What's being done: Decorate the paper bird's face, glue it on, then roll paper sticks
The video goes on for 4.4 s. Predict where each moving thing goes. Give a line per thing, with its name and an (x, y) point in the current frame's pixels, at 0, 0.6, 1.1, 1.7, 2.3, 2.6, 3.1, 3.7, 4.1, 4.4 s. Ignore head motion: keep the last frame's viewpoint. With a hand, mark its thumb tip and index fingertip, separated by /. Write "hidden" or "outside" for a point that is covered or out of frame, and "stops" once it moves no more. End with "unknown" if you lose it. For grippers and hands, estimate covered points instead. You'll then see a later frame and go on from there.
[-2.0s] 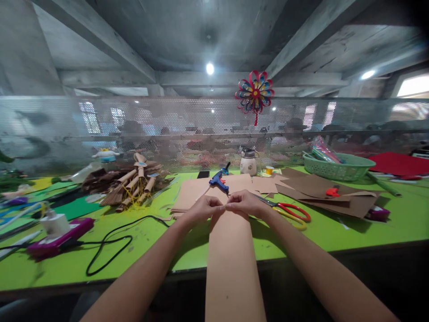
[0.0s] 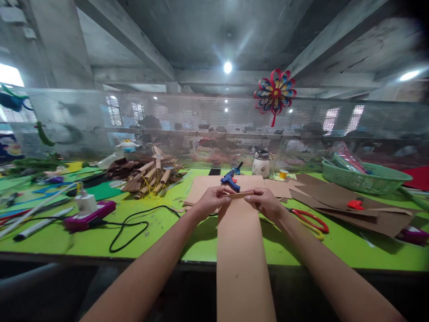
long tan paper strip: (242, 255) (247, 256) (255, 263) (264, 261) (258, 260) (257, 260) (253, 261) (247, 260) (250, 260) (246, 259)
left hand: (233, 200)/(236, 196) (232, 201)/(237, 198) (236, 205)/(231, 213) (241, 203)/(237, 210) (239, 203)/(234, 209) (240, 204)/(234, 210) (237, 203)/(232, 209) (234, 202)/(235, 203) (235, 202)/(235, 205) (236, 204)/(233, 208)
right hand: (246, 199)/(241, 194) (248, 200)/(244, 197) (243, 206)/(239, 204) (246, 201)/(241, 194) (247, 192)/(247, 203) (244, 198)/(248, 206) (244, 198)/(249, 204) (244, 199)/(241, 199) (245, 198)/(242, 202) (243, 202)/(240, 205)

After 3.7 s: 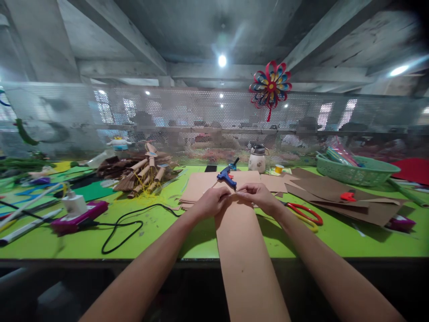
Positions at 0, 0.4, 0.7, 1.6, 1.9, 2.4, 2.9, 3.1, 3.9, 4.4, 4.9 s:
long tan paper strip: (244, 255) (246, 255) (243, 255) (248, 254) (248, 254) (249, 253) (259, 252) (261, 253) (264, 254) (263, 256) (238, 254)
left hand: (230, 198)/(231, 199) (231, 198)/(231, 201) (232, 200)/(229, 204) (229, 197)/(229, 206) (232, 198)/(226, 206) (229, 190)/(228, 203) (231, 195)/(223, 205) (231, 195)/(228, 206) (233, 197)/(227, 205) (234, 196)/(229, 204) (229, 196)/(228, 193)

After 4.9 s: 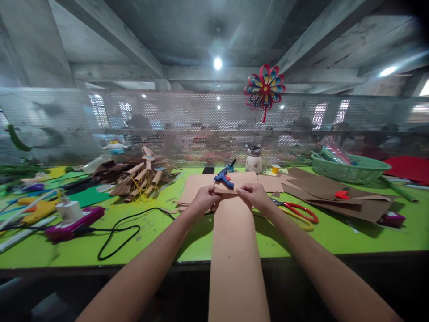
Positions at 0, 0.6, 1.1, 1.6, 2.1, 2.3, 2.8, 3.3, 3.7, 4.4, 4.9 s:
long tan paper strip: (235, 255) (230, 255) (234, 252) (224, 252) (223, 251) (222, 251) (222, 252) (225, 253) (228, 254) (234, 259) (236, 259)
left hand: (225, 197)/(224, 194) (223, 192)/(222, 195) (224, 190)/(217, 195) (221, 192)/(218, 196) (221, 190)/(216, 192) (221, 191)/(217, 194) (220, 191)/(215, 193) (221, 192)/(222, 190) (221, 198)/(222, 199) (226, 199)/(221, 208) (229, 199)/(226, 206)
right hand: (237, 191)/(237, 196) (237, 194)/(236, 197) (237, 192)/(235, 195) (236, 193)/(235, 197) (237, 192)/(234, 193) (237, 192)/(234, 193) (237, 193)/(235, 197) (237, 195)/(235, 198) (236, 197)/(235, 201) (235, 201)/(234, 206) (236, 200)/(233, 204)

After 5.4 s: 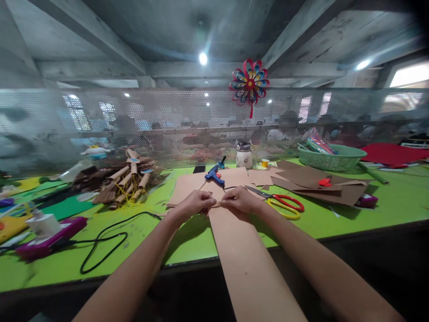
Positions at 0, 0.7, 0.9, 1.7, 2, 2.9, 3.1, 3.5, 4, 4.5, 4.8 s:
long tan paper strip: (243, 259) (237, 260) (236, 260) (238, 257) (228, 256) (238, 258) (224, 258) (218, 257) (225, 256) (220, 242) (218, 228)
right hand: (223, 203)/(222, 207) (222, 207)/(220, 211) (222, 208)/(220, 210) (228, 198)/(230, 203) (229, 197)/(235, 202) (232, 199)/(230, 201) (231, 204)/(233, 206) (233, 201)/(234, 204) (232, 200)/(232, 201) (230, 193)/(230, 197) (228, 191)/(229, 196)

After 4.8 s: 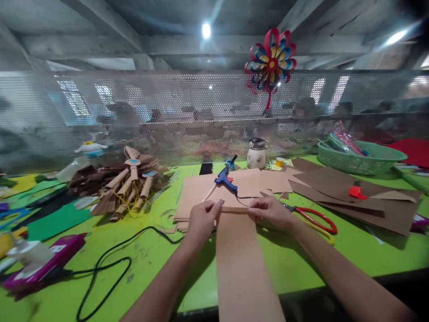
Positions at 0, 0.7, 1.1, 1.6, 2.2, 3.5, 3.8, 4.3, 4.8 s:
long tan paper strip: (242, 262) (250, 264) (244, 283) (256, 298) (252, 273) (249, 265) (247, 268) (254, 273) (257, 273)
left hand: (224, 203)/(220, 215) (229, 203)/(229, 209) (239, 211)/(243, 212) (227, 194)/(239, 202) (240, 216)/(229, 225) (230, 211)/(234, 205) (228, 213)/(234, 206) (230, 211)/(228, 221) (237, 217)/(231, 225)
right hand: (251, 211)/(251, 215) (264, 199)/(251, 196) (257, 231)/(242, 215) (251, 225)/(247, 226) (245, 216)/(240, 212) (249, 208)/(244, 201) (249, 205)/(244, 201) (244, 213)/(240, 211) (245, 215)/(241, 211)

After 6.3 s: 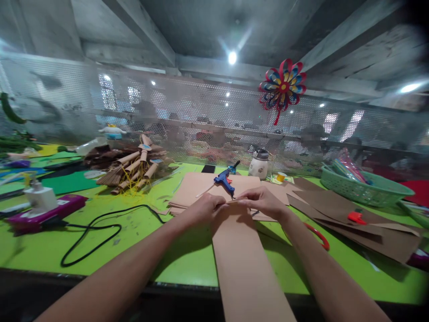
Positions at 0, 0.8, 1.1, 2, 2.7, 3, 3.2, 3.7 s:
left hand: (228, 207)/(222, 215) (226, 206)/(221, 214) (228, 209)/(220, 218) (229, 206)/(222, 214) (228, 204)/(222, 212) (224, 202)/(219, 212) (224, 202)/(218, 211) (224, 199)/(218, 208)
right hand: (242, 203)/(236, 203) (243, 199)/(240, 201) (242, 204)/(239, 206) (239, 199)/(237, 203) (238, 200)/(237, 207) (244, 194)/(245, 203) (246, 192)/(250, 201) (246, 191)/(246, 199)

